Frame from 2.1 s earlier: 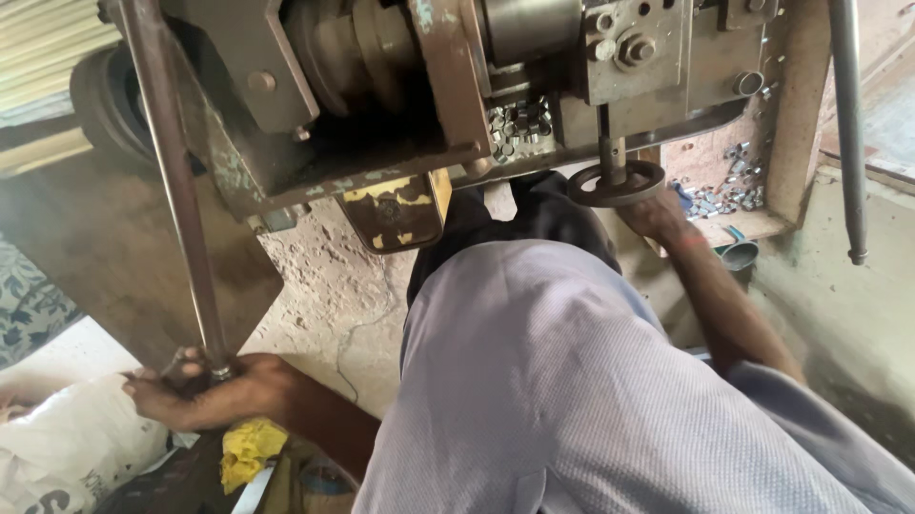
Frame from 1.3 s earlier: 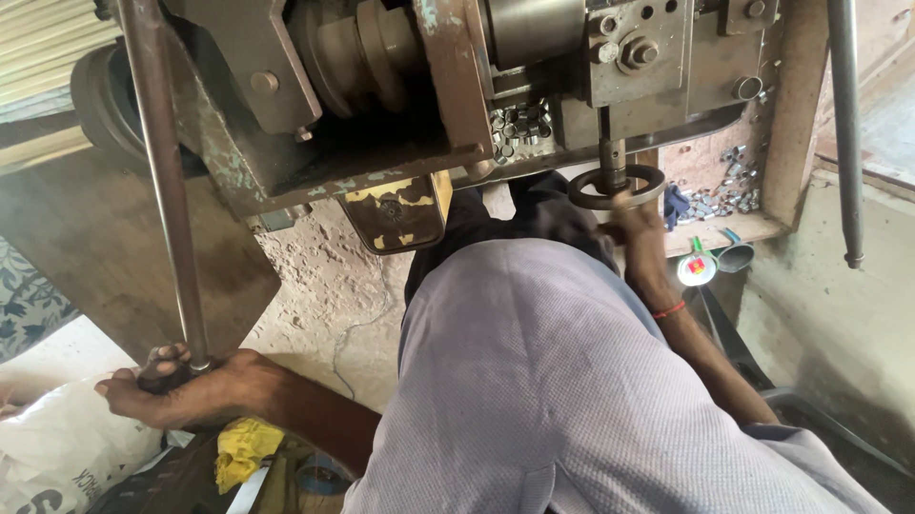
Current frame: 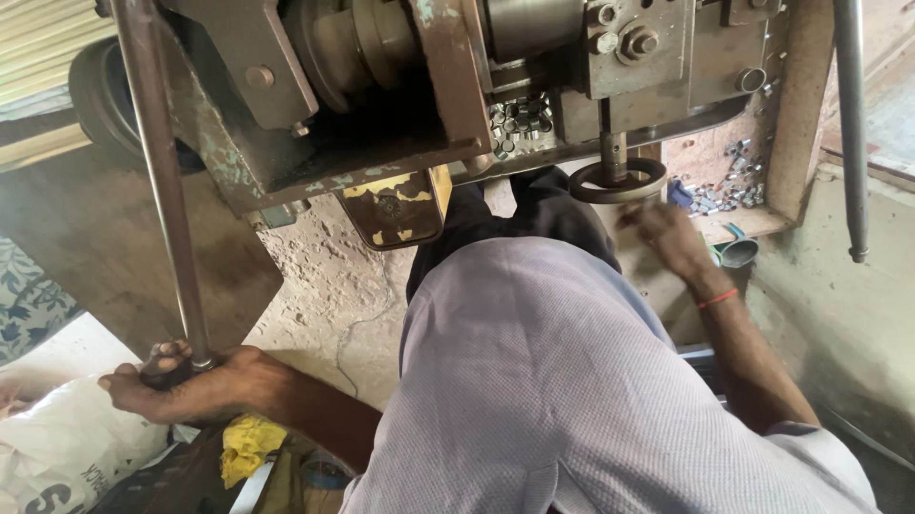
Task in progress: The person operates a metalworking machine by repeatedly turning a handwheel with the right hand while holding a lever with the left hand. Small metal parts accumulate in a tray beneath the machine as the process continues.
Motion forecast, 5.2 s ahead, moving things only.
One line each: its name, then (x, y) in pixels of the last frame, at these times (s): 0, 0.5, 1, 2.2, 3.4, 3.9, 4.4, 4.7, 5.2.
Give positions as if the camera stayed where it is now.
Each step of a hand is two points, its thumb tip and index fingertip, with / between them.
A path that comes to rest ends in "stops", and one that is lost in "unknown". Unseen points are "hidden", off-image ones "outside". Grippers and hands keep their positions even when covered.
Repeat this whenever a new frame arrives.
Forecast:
left hand: (108, 390)/(122, 366) (108, 392)/(125, 373) (108, 393)/(99, 372) (103, 393)/(114, 369) (109, 393)/(114, 367) (109, 394)/(120, 369) (106, 388)/(122, 364) (109, 381)/(123, 365) (101, 391)/(114, 366)
right hand: (630, 210)/(617, 213) (576, 199)/(583, 188) (599, 200)/(587, 218) (617, 185)/(610, 186) (634, 181)/(608, 198) (692, 161)/(646, 203) (588, 198)/(586, 183) (600, 212)/(599, 214) (590, 209)/(590, 192)

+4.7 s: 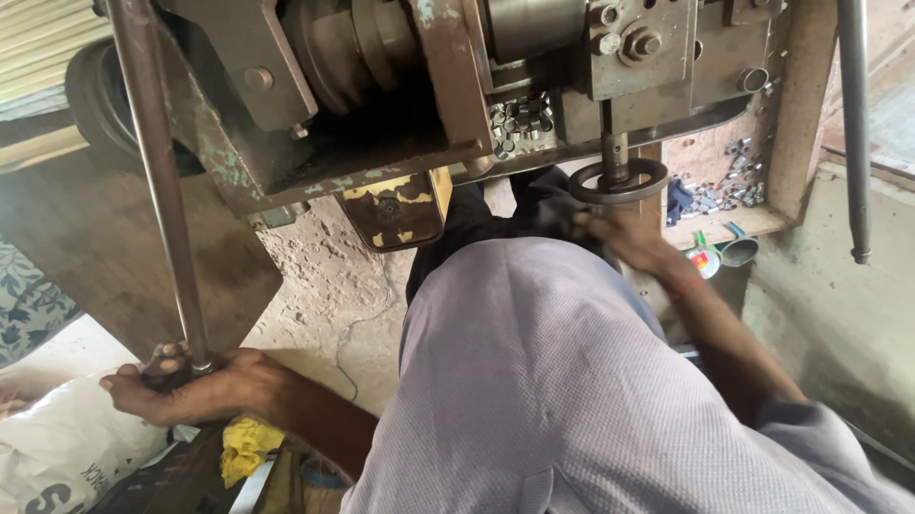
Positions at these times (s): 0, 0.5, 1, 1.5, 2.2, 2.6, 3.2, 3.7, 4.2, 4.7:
left hand: (110, 382)/(124, 366) (103, 392)/(115, 367) (106, 396)/(96, 376) (112, 394)/(99, 374) (100, 387)/(117, 366) (117, 386)/(129, 367) (108, 390)/(109, 365) (108, 393)/(119, 365) (116, 388)/(119, 364) (122, 384)/(131, 368)
right hand: (601, 213)/(600, 214) (591, 209)/(591, 192) (644, 180)/(615, 199) (694, 165)/(640, 196) (629, 203)/(618, 205) (600, 190)/(596, 181) (594, 201)/(585, 208) (695, 160)/(638, 179) (600, 188)/(596, 185) (583, 196)/(584, 192)

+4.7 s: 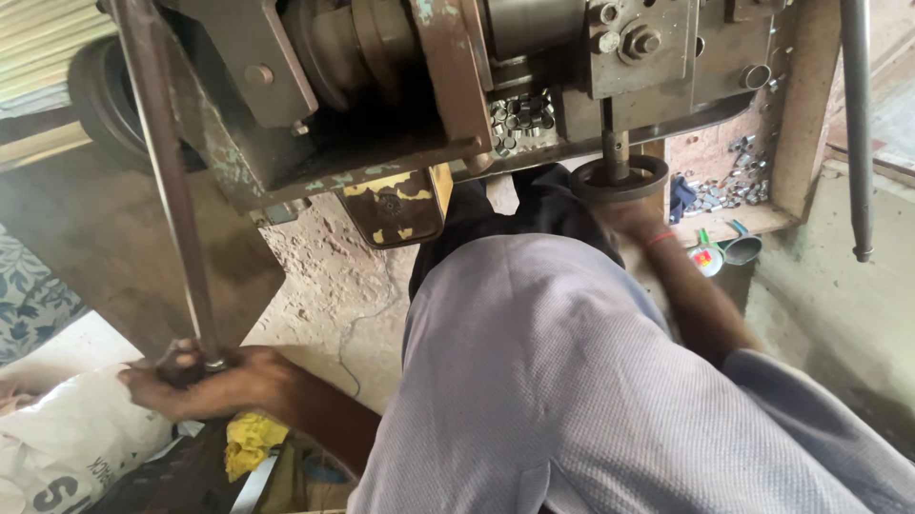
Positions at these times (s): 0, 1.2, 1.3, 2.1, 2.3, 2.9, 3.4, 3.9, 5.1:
left hand: (125, 386)/(134, 369) (111, 393)/(123, 368) (112, 393)/(121, 368) (116, 389)/(120, 366) (128, 392)/(128, 370) (110, 388)/(116, 366) stops
right hand: (584, 197)/(586, 193) (695, 158)/(636, 177) (694, 160)/(636, 177) (618, 222)/(607, 223) (606, 190)/(593, 177) (588, 202)/(592, 197) (694, 160)/(637, 185) (645, 180)/(623, 204) (625, 196)/(621, 185)

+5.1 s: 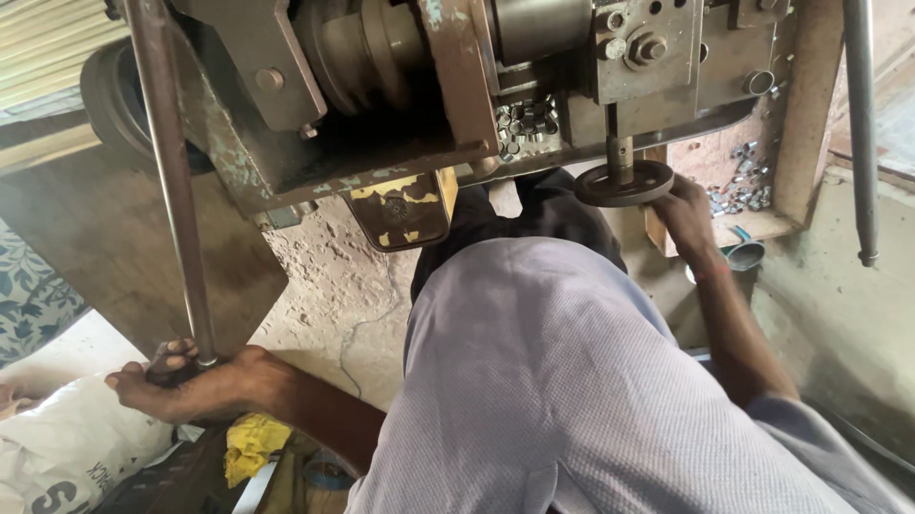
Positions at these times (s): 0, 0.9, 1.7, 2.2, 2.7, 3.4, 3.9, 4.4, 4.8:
right hand: (630, 199)/(626, 188) (698, 160)/(646, 184) (591, 204)/(587, 198) (614, 207)/(612, 188) (672, 175)/(634, 182) (673, 173)/(639, 194) (639, 207)/(628, 221) (576, 209)/(578, 205) (590, 200)/(590, 200)

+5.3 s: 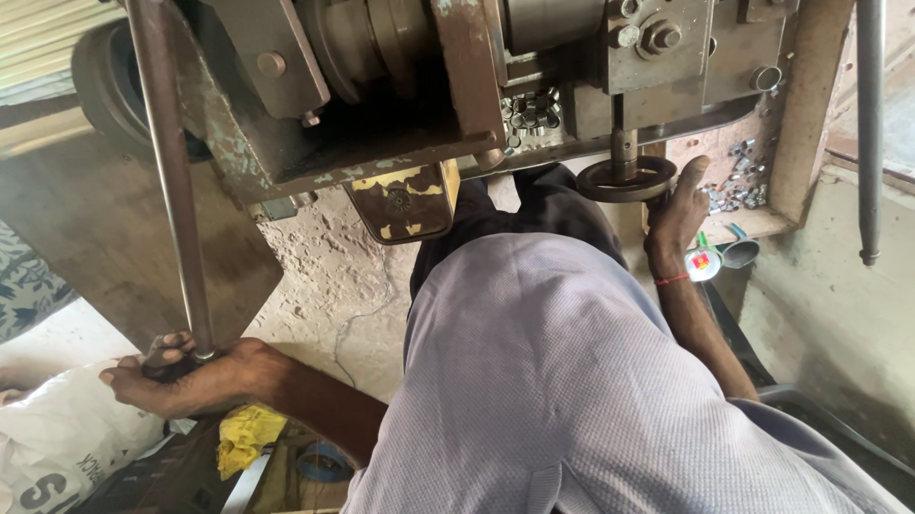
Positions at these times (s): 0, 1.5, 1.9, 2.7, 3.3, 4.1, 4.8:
left hand: (97, 387)/(111, 351) (113, 383)/(120, 357) (112, 384)/(123, 357) (109, 383)/(127, 358) (118, 379)/(130, 352) (106, 385)/(126, 358) (101, 386)/(127, 360)
right hand: (709, 162)/(660, 202) (626, 205)/(623, 194) (655, 178)/(625, 189) (638, 186)/(619, 187) (589, 197)/(597, 204) (609, 195)/(598, 213) (705, 161)/(651, 188)

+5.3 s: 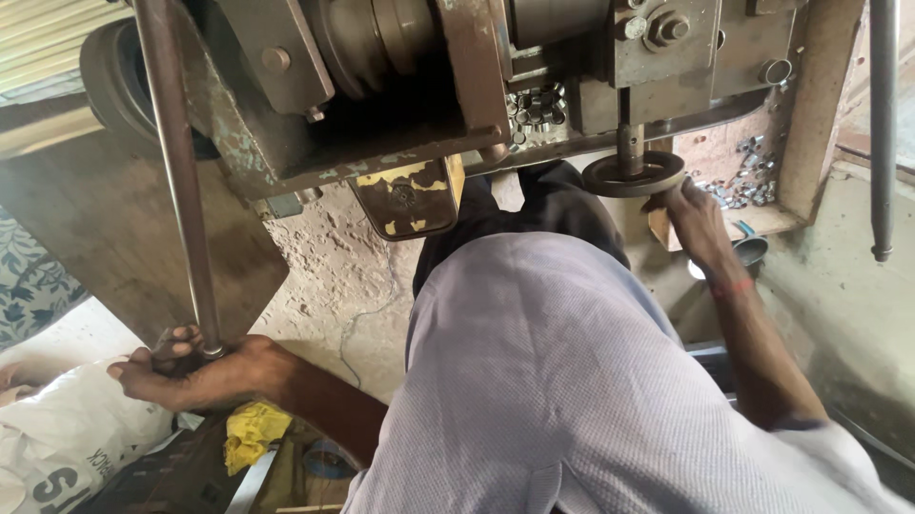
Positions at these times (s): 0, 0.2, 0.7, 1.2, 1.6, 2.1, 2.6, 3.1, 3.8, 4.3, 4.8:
left hand: (115, 379)/(125, 352) (119, 382)/(130, 357) (109, 383)/(124, 357) (108, 384)/(126, 356) (107, 385)/(130, 356) (115, 383)/(132, 354) (126, 391)/(138, 364) (112, 385)/(124, 351) (115, 389)/(144, 359) (114, 384)/(143, 361) (121, 383)/(124, 356)
right hand: (650, 193)/(635, 203) (599, 201)/(600, 208) (623, 202)/(613, 199) (684, 171)/(640, 181) (714, 159)/(655, 181) (589, 192)/(595, 179) (603, 189)/(605, 189) (634, 192)/(628, 182) (716, 159)/(657, 189) (619, 190)/(616, 194) (609, 208)/(598, 212)

